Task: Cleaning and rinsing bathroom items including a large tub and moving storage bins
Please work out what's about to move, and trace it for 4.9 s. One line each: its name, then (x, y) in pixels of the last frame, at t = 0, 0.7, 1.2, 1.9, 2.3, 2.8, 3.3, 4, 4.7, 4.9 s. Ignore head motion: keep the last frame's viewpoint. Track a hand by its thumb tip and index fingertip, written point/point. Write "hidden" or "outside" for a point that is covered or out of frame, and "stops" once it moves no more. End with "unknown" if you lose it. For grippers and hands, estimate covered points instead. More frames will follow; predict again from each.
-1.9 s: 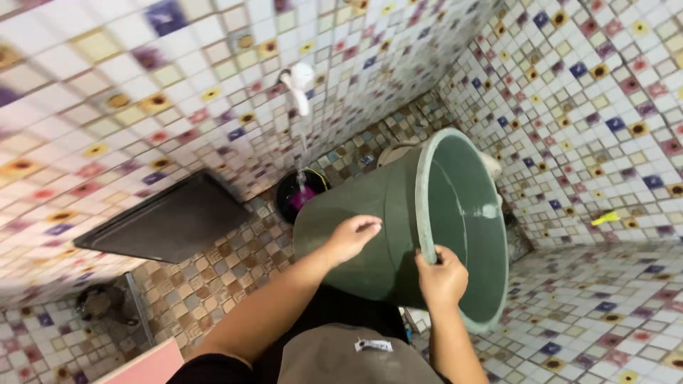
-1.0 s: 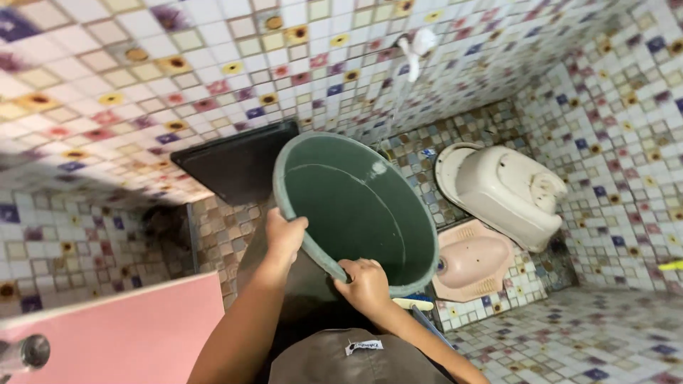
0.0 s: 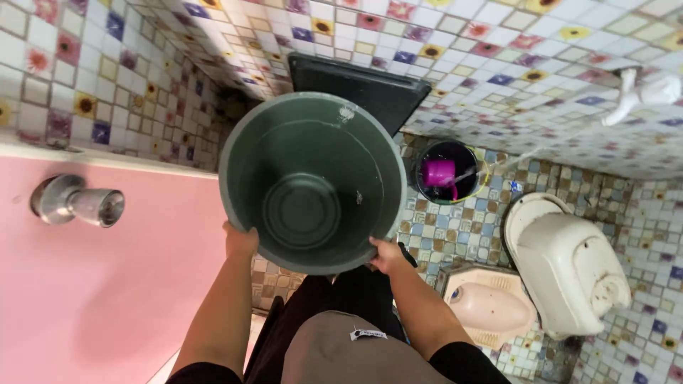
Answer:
large green plastic bucket: (312, 183) (304, 163) (285, 138) stops
left hand: (257, 227)/(235, 223) (264, 236)/(244, 225) (339, 219)/(322, 206) (463, 248)/(452, 226) (511, 253)/(493, 237) (518, 246)/(501, 233) (492, 222)/(479, 216) (486, 205)/(476, 202) (500, 228)/(483, 219) (477, 225)/(470, 225)
right hand: (366, 235)/(376, 235) (365, 229)/(383, 212) (392, 218)/(395, 220) (471, 285)/(463, 283) (505, 288)/(494, 285) (500, 284)/(489, 281) (480, 259)/(475, 256) (464, 240)/(465, 238) (545, 278)/(542, 277) (561, 282)/(561, 281)

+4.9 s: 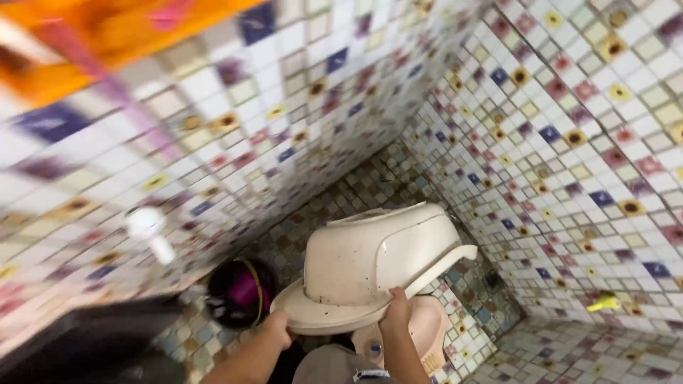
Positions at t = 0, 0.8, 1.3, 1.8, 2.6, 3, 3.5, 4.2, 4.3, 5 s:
cream plastic baby bathtub: (371, 265) (239, 291) (173, 300) (169, 299) (199, 261) (199, 244) (184, 270) (138, 329) (137, 321) (171, 243)
left hand: (285, 314)/(286, 314) (139, 378)/(142, 369) outside outside (146, 308)/(137, 307) (187, 269)/(179, 275) (121, 321)/(85, 296) outside outside (130, 275)/(90, 248)
right hand: (390, 288)/(391, 285) (312, 295)/(314, 292) (215, 349)/(220, 345) (203, 355)/(209, 351) (242, 309)/(253, 314) (193, 308)/(214, 291) (199, 345)/(223, 327) outside/(214, 370) (212, 383)/(222, 364) (212, 320)/(218, 307)

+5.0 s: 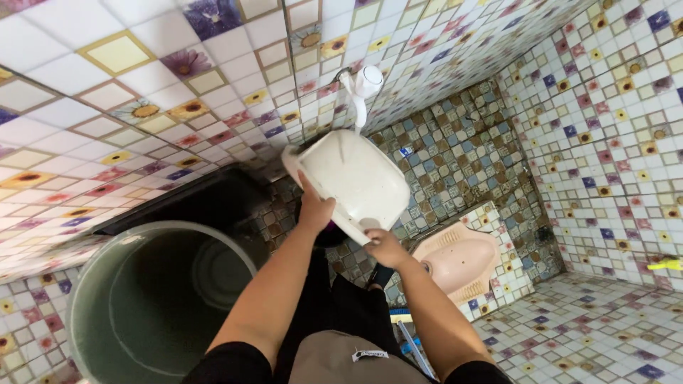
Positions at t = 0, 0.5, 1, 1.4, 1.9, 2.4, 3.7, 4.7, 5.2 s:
cream plastic baby bathtub: (350, 183) (360, 183) (350, 174) (342, 174) (347, 172) (358, 173) (327, 193) (442, 209) (460, 243)
left hand: (330, 202)/(298, 172) (329, 159)/(321, 140) (313, 158)/(305, 140) (309, 159)/(301, 136) (316, 159)/(310, 136) (336, 158)/(338, 139) (303, 198)/(286, 190) (282, 244)/(276, 243) (298, 233)/(279, 235)
right hand: (366, 250)/(367, 241) (357, 150)/(351, 146) (332, 127)/(339, 125) (345, 121)/(337, 123) (353, 151)/(351, 149) (354, 228)/(351, 220) (308, 256)/(321, 237) (484, 231)/(495, 237) (565, 322)/(582, 289)

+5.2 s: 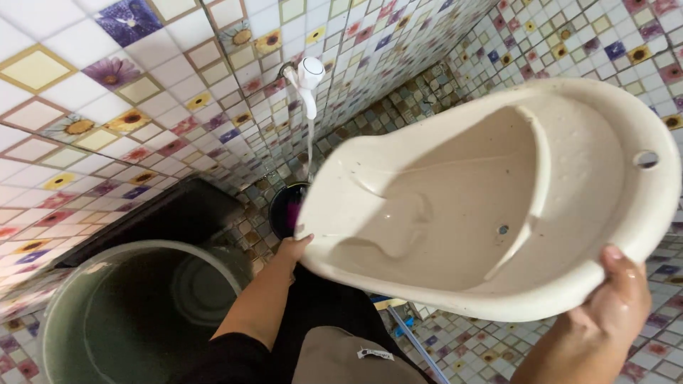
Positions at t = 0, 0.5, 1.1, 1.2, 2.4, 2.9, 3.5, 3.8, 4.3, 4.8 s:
cream plastic baby bathtub: (475, 203) (399, 192) (334, 212) (339, 209) (331, 192) (335, 204) (369, 208) (389, 217) (448, 223) (494, 253)
left hand: (309, 233)/(291, 240) (258, 231)/(252, 230) (292, 237)/(272, 240) (294, 236)/(275, 237) (279, 179)/(280, 190) (281, 192)/(281, 196) (381, 232)/(377, 227) (410, 263)/(411, 252) (328, 215)/(338, 189) (327, 219)/(323, 198)
right hand: (601, 247)/(608, 214) (551, 198)/(546, 202) (398, 214)/(396, 208) (365, 203)/(366, 196) (303, 139)/(294, 142) (321, 138)/(322, 140) (371, 187)/(386, 186) (417, 210)/(425, 208) (480, 236)/(487, 236) (515, 273)/(529, 266)

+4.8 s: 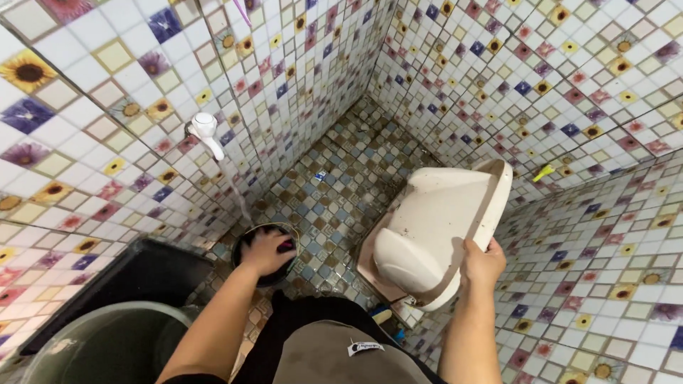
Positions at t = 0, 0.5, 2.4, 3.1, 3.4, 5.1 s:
cream plastic baby bathtub: (440, 231) (437, 227) hidden outside (529, 29) (503, 15)
left hand: (286, 253)/(280, 236) (372, 271)/(362, 250) unknown

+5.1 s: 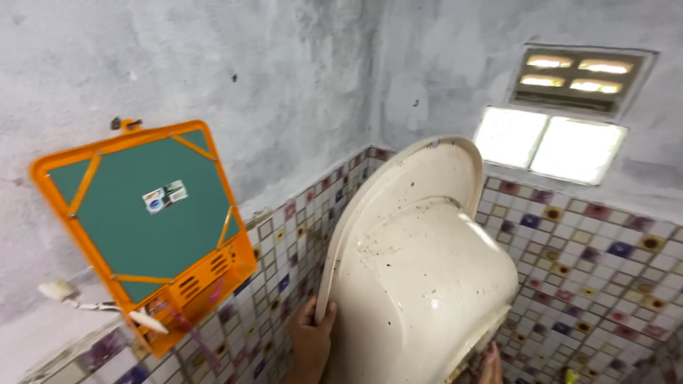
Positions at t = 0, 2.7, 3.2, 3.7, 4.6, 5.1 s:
cream plastic baby bathtub: (416, 272) (177, 285) outside outside outside outside
left hand: (332, 304)/(330, 300) (147, 282)/(142, 273) outside outside unknown

